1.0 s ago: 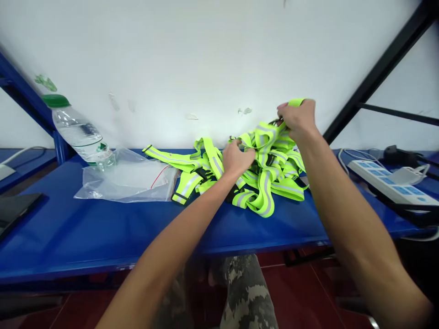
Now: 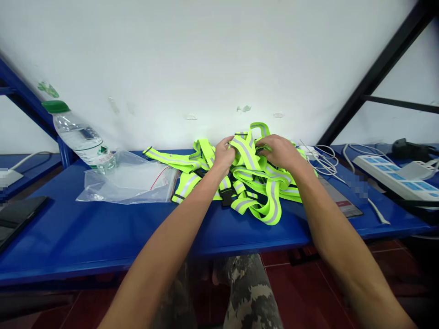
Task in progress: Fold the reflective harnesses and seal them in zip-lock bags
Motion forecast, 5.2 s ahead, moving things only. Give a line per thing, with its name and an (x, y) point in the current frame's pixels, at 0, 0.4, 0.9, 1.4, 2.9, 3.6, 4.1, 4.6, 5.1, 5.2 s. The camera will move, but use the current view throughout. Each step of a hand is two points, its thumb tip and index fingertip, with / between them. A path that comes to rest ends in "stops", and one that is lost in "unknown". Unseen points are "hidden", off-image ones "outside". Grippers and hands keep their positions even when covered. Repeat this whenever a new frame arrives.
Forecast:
neon yellow reflective harness: (223, 164) (218, 166) (220, 167) (219, 167) (208, 168) (200, 179) (197, 180) (202, 180) (205, 173) (205, 173)
left hand: (239, 145)/(236, 136) (246, 138)/(242, 124) (255, 153)/(262, 130) (255, 156)/(259, 132) (186, 147)/(192, 148) (214, 196)/(207, 193) (212, 180)/(208, 188) (203, 192)/(213, 177) (200, 160)/(206, 162) (199, 158)/(205, 159)
right hand: (261, 153)/(254, 149) (266, 141)/(266, 140) (265, 140)/(267, 141) (262, 143)/(264, 143) (242, 136)/(246, 136) (218, 153)/(224, 155) (211, 183)/(205, 164) (219, 177)/(222, 155) (231, 153)/(228, 153) (226, 158)/(226, 156)

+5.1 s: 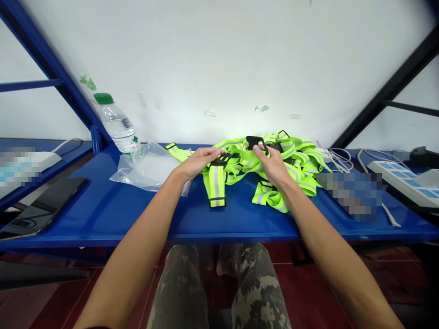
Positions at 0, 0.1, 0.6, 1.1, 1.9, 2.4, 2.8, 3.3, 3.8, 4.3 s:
neon yellow reflective harness: (226, 164) (226, 165) (223, 174) stops
left hand: (225, 152)/(227, 154) (223, 150)/(226, 152) (229, 168)/(229, 162) (224, 158)/(227, 164) (225, 164)/(227, 164) (223, 162)/(225, 161) (226, 165)/(228, 163) (223, 165)/(226, 163) (221, 161)/(224, 157) (219, 156)/(225, 157)
right hand: (253, 147)/(247, 148) (248, 152)/(245, 150) (235, 179)/(238, 175) (240, 202)/(229, 187) (244, 157)/(245, 152) (237, 169)/(237, 168) (237, 164)/(235, 168) (241, 171)/(246, 171) (244, 171)/(247, 174) (240, 174)/(242, 177)

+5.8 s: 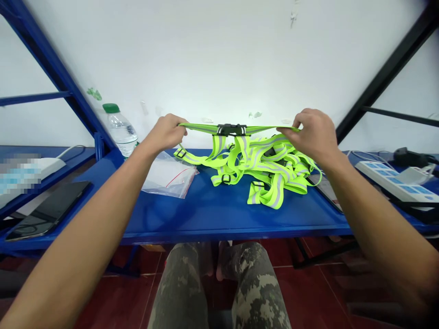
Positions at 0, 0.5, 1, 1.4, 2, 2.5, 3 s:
neon yellow reflective harness: (232, 146) (225, 152) (221, 142) (228, 136) (232, 171) (232, 163) (221, 162)
right hand: (280, 130)/(294, 132) (287, 128)/(298, 120) (280, 116)/(292, 111) (290, 121)/(302, 116) (267, 175)/(266, 175) (265, 151)/(268, 149) (233, 164)/(231, 154)

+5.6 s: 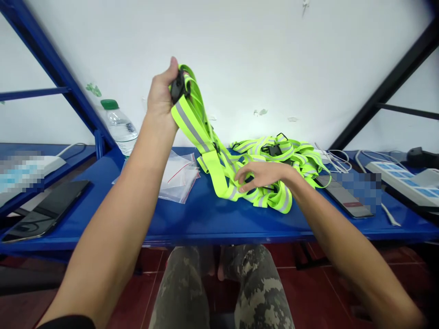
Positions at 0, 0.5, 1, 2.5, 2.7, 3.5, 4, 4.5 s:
neon yellow reflective harness: (206, 137) (206, 134) (225, 151) (232, 131) (229, 141) (225, 153) (221, 156) (231, 154)
right hand: (244, 191)/(237, 183) (244, 146)/(245, 127) (235, 153)/(237, 128) unknown

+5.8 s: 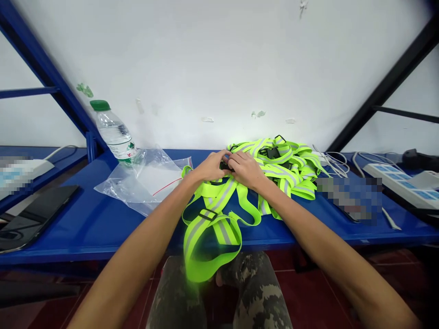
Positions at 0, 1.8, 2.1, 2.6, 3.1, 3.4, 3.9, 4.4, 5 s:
neon yellow reflective harness: (216, 208) (235, 152) (233, 155) (235, 156) (242, 152) (239, 156) (240, 150) (228, 162) (228, 172)
left hand: (230, 172)/(235, 157) (204, 111)/(184, 84) (220, 129)/(207, 111) (218, 142)/(218, 130) (205, 124)/(205, 116) (193, 100)/(187, 94) (167, 92)/(168, 96) (213, 135)/(208, 130) (227, 159)/(223, 156)

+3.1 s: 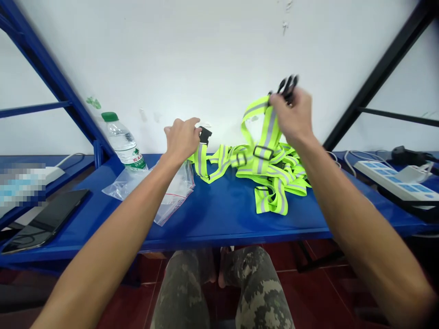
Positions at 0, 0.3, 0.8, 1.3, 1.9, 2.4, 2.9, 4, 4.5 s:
neon yellow reflective harness: (237, 154) (234, 157) (235, 152) (225, 163) (225, 172) (224, 175) (226, 178) (227, 182) (227, 184)
left hand: (202, 130)/(203, 123) (192, 109)/(186, 104) (168, 104)/(169, 106) (210, 139)/(206, 135) (224, 161)/(221, 158) (221, 166)/(224, 165) (225, 172)/(227, 170) (223, 178)/(232, 175) (227, 178)/(234, 174)
right hand: (277, 93)/(279, 93) (261, 114)/(270, 117) (294, 75)/(315, 42) (241, 149)/(246, 141) (238, 167)/(238, 156) (237, 173)/(233, 167) unknown

